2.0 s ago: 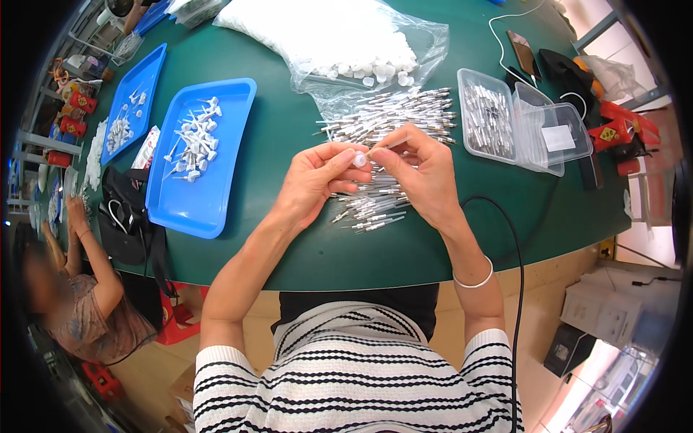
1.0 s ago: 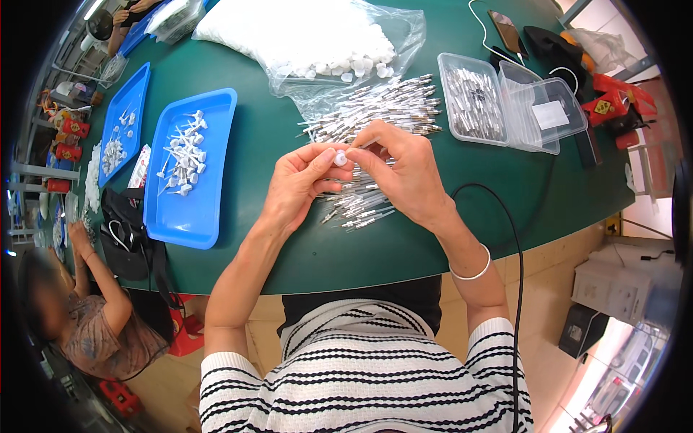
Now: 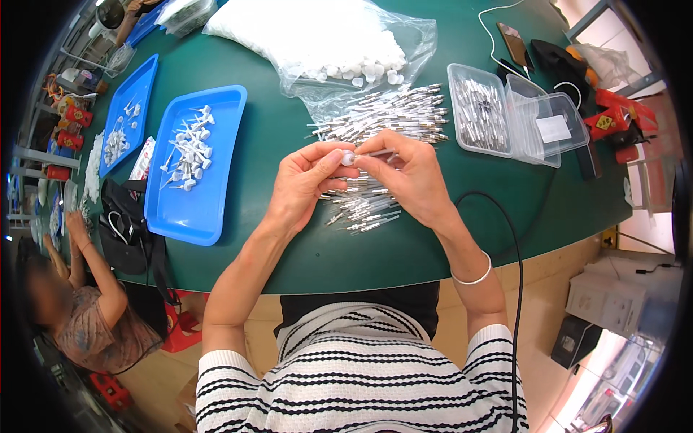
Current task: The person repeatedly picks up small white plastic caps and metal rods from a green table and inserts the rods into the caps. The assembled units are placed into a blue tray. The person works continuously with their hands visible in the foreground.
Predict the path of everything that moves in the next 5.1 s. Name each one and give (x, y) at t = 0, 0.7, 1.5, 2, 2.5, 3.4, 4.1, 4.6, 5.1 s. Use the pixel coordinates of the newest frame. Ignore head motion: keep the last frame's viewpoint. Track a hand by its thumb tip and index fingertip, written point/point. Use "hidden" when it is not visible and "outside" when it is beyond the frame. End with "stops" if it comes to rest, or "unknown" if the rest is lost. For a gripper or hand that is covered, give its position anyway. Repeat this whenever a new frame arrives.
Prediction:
white plastic cap: (348, 158) (347, 153) (346, 158) (349, 153) (351, 164) (353, 171) (352, 152) (354, 156) (347, 164)
thin metal rod with white sleeve: (375, 154) (365, 155) (362, 159) (360, 159) hidden hidden hidden hidden hidden
left hand: (337, 151)/(349, 146) (344, 161)/(344, 141) (344, 166)/(343, 150) (347, 166)/(343, 145) (349, 176)/(350, 157) (341, 169)/(349, 163) (339, 162)/(333, 155) (333, 152)/(335, 154) (333, 157)/(339, 159)
right hand: (361, 160)/(363, 153) (367, 162)/(365, 152) (361, 166)/(362, 159) (363, 165)/(360, 161) (360, 167)/(354, 167) (359, 170)/(348, 165) (362, 161)/(360, 150) (362, 163)/(362, 152) (359, 166)/(359, 157)

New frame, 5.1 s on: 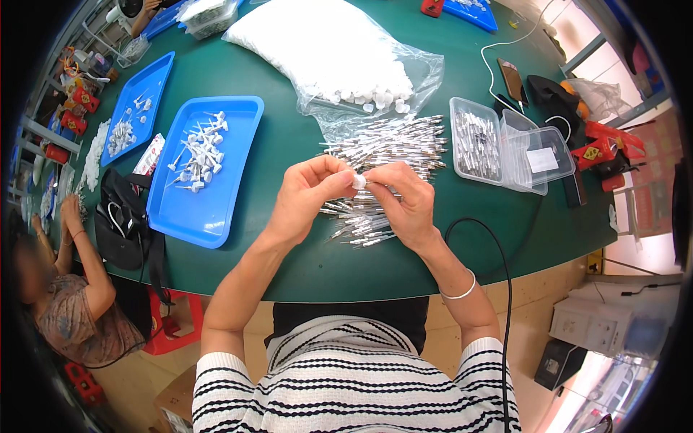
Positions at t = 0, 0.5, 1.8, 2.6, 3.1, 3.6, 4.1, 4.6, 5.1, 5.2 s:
thin metal rod with white sleeve: hidden hidden hidden (368, 241) (384, 198) (405, 137) (392, 154) (392, 158) stops
left hand: (347, 174)/(351, 177) (350, 176)/(352, 176) (337, 164)/(338, 175) (319, 121)/(318, 116) (370, 106)/(367, 99) (341, 146)/(351, 143) (347, 157)/(355, 150) stops
right hand: (368, 184)/(370, 177) (369, 188)/(369, 178) (373, 183)/(370, 170) (379, 247)/(381, 243) (431, 192)/(432, 188) (406, 147)/(390, 122) (387, 159)/(379, 149) (385, 162)/(385, 156) (378, 167)/(382, 160) (378, 167)/(381, 160)

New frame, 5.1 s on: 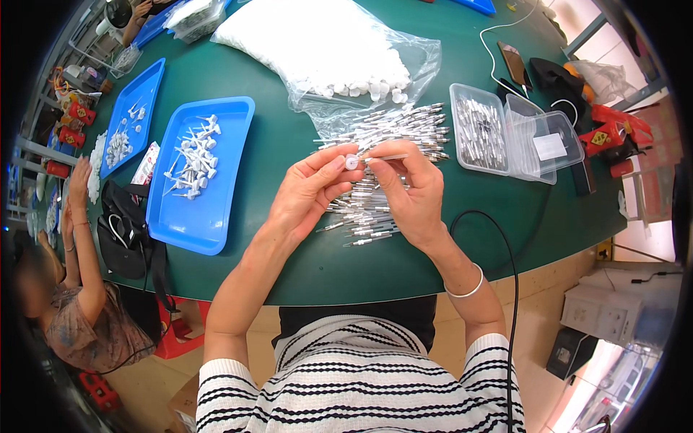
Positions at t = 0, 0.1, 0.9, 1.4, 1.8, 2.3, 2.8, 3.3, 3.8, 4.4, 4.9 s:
thin metal rod with white sleeve: (384, 158) (385, 158) (381, 160) (380, 161) (379, 161) (380, 163) (378, 167) (365, 165) (365, 170) hidden hidden
left hand: (338, 158)/(352, 148) (339, 158)/(352, 148) (339, 158)/(353, 149) (339, 158)/(353, 150) (341, 159)/(353, 151) (343, 160)/(354, 152) (343, 161)/(353, 152) (349, 167)/(349, 142) (347, 173)/(351, 159) stops
right hand: (373, 164)/(377, 156) (373, 164)/(376, 156) (371, 166)/(376, 156) (369, 167)/(374, 157) (369, 168)/(371, 158) (371, 169)/(371, 159) (367, 170)/(366, 162) (371, 174)/(372, 172) (369, 176)/(373, 174) (367, 174)/(361, 173) (368, 169)/(362, 168)

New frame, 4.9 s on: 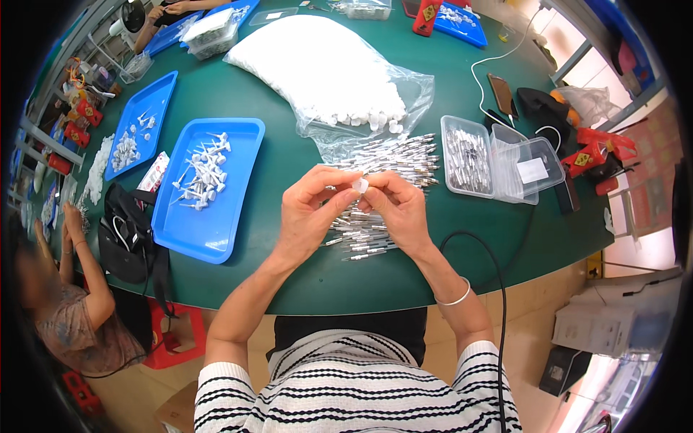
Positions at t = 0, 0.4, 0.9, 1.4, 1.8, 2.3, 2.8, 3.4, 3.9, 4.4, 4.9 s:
white plastic cap: (361, 185) (359, 184) (360, 186) (356, 190) (351, 199) (358, 199) (357, 194) (361, 192) (308, 197) (262, 202) (225, 207)
thin metal rod with white sleeve: hidden hidden hidden hidden hidden hidden hidden hidden hidden (351, 257) (365, 222)
left hand: (354, 195)/(356, 182) (349, 189)/(345, 181) (346, 186)/(349, 185) (345, 184)/(348, 180) (339, 187)/(346, 193) (344, 186)/(348, 191) (346, 187)/(341, 189) (341, 177)/(351, 192) (212, 167)/(208, 178) (288, 157)/(287, 153) (357, 122)/(352, 120)
right hand: (368, 190)/(362, 190) (363, 194)/(368, 185) (365, 195)/(370, 185) (364, 197)/(368, 191) (359, 203)/(364, 197) (362, 205)/(367, 196) (362, 200)/(370, 194) (365, 203)/(369, 192) (417, 229)/(416, 224) (366, 259)/(366, 258) (434, 198)/(429, 192)

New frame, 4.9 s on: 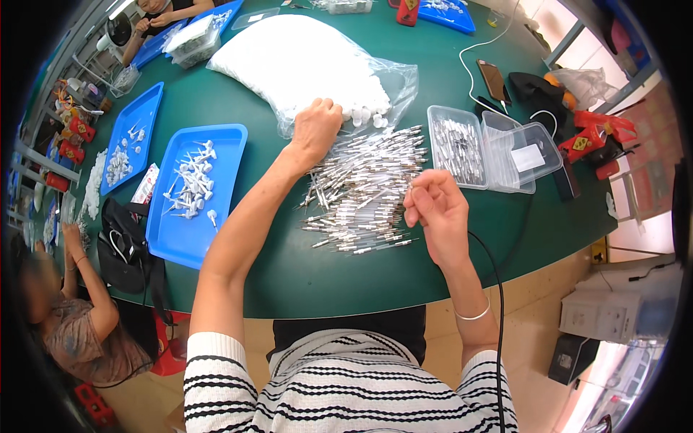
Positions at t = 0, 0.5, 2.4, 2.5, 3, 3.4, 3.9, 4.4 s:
thin metal rod with white sleeve: (350, 222) (363, 174) (372, 179) (370, 181) (368, 184) stops
left hand: (342, 119)/(337, 117) (319, 180)/(326, 178) (324, 190)/(336, 181) stops
right hand: (419, 193)/(414, 187) (356, 180)/(351, 171) (360, 183)/(361, 181) (359, 184)/(361, 182) (353, 187)/(358, 183) stops

